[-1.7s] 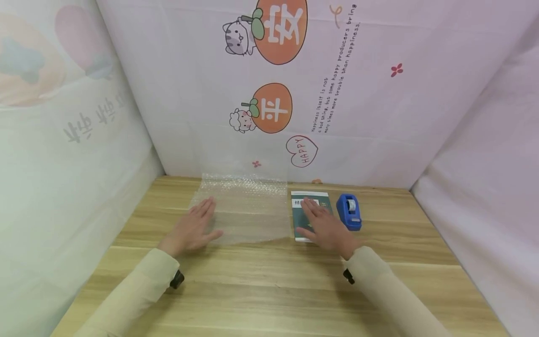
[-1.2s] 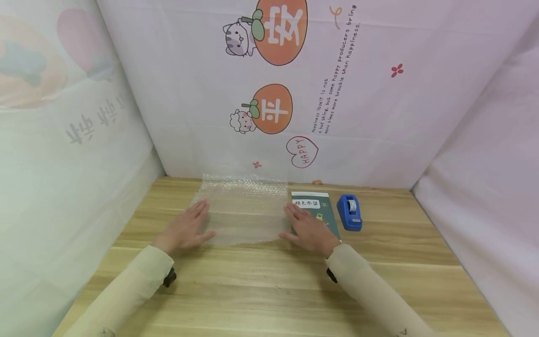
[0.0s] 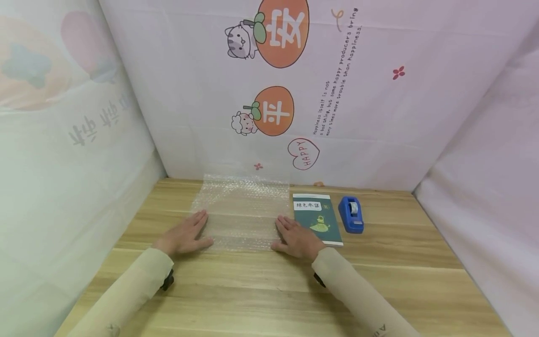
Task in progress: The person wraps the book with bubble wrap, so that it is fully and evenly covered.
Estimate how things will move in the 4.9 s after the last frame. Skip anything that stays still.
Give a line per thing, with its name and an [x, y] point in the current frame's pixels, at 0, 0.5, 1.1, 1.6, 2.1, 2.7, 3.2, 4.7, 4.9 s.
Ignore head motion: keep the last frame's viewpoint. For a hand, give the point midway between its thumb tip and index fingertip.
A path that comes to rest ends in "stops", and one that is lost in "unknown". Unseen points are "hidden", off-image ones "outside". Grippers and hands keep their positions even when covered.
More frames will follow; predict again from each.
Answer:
clear bubble wrap sheet: [243, 215] [241, 215] [244, 216] [246, 217] [247, 218] [249, 219] [250, 219] [249, 228] [249, 228]
left hand: [214, 227] [216, 228] [221, 232] [225, 235] [230, 236] [235, 236] [234, 233] [223, 233] [223, 233]

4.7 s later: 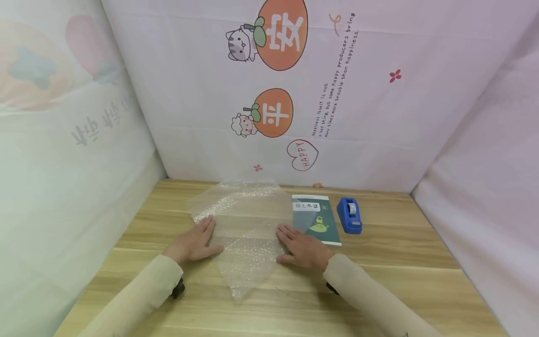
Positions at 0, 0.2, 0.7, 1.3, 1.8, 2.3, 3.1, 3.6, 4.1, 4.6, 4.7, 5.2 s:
left hand: [224, 233] [223, 233] [222, 230] [224, 226] [223, 223] [223, 223] [232, 216] [265, 214] [289, 224] [299, 228] [300, 228] [303, 227]

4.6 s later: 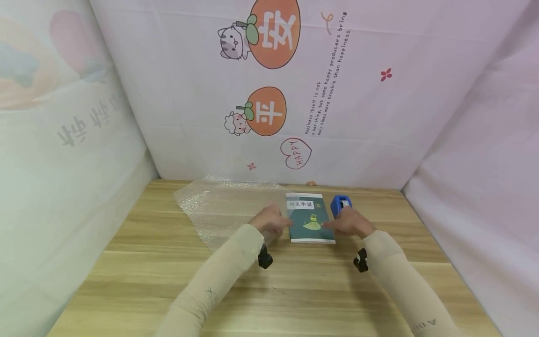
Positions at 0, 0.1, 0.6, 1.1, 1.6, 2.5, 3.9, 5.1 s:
teal paperback book: [309, 218] [309, 218] [309, 218] [309, 218] [310, 218] [311, 219] [313, 217] [315, 201]
left hand: [292, 226] [293, 226] [297, 225] [297, 227] [298, 229] [301, 227] [301, 230] [301, 214]
right hand: [336, 228] [335, 229] [335, 232] [334, 234] [334, 234] [335, 236] [339, 232] [337, 216]

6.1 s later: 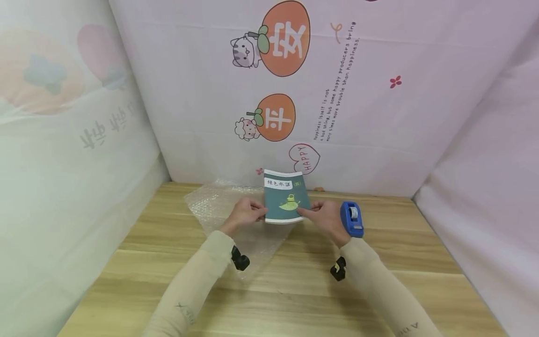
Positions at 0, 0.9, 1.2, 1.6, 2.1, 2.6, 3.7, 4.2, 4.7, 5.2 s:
teal paperback book: [286, 197] [253, 201] [249, 203] [246, 206] [245, 209] [244, 209] [244, 211] [276, 218] stops
left hand: [273, 212] [240, 218] [236, 220] [234, 222] [232, 224] [232, 225] [229, 221] [233, 223] [231, 230] [232, 233]
right hand: [308, 212] [276, 216] [272, 219] [269, 223] [268, 225] [269, 227] [276, 226] [280, 223] [277, 231] [278, 234]

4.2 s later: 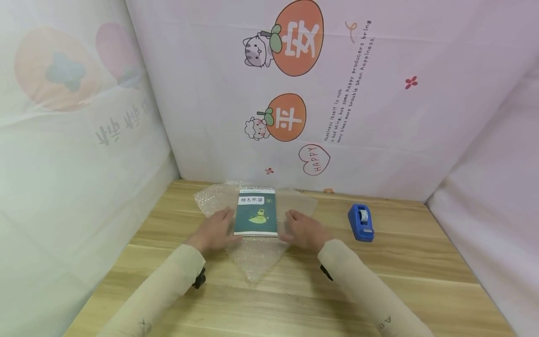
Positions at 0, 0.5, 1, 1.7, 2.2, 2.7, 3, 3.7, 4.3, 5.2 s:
clear bubble wrap sheet: [253, 227] [254, 227] [254, 227] [265, 231] [276, 233] [281, 234] [284, 235] [290, 236] stops
left hand: [242, 223] [240, 230] [240, 233] [250, 237] [262, 238] unknown
right hand: [288, 224] [285, 232] [286, 234] [298, 241] [309, 243] unknown

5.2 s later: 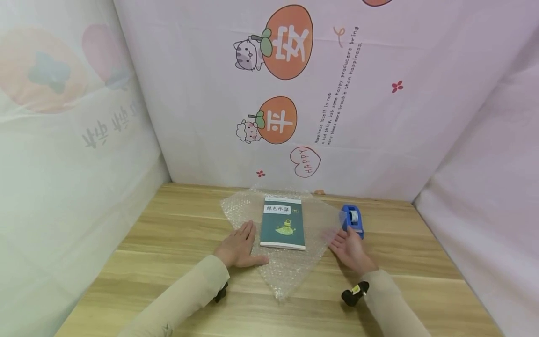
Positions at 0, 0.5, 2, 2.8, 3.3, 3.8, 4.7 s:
right hand: [346, 228] [337, 222] [306, 217] [294, 232] [291, 239] stops

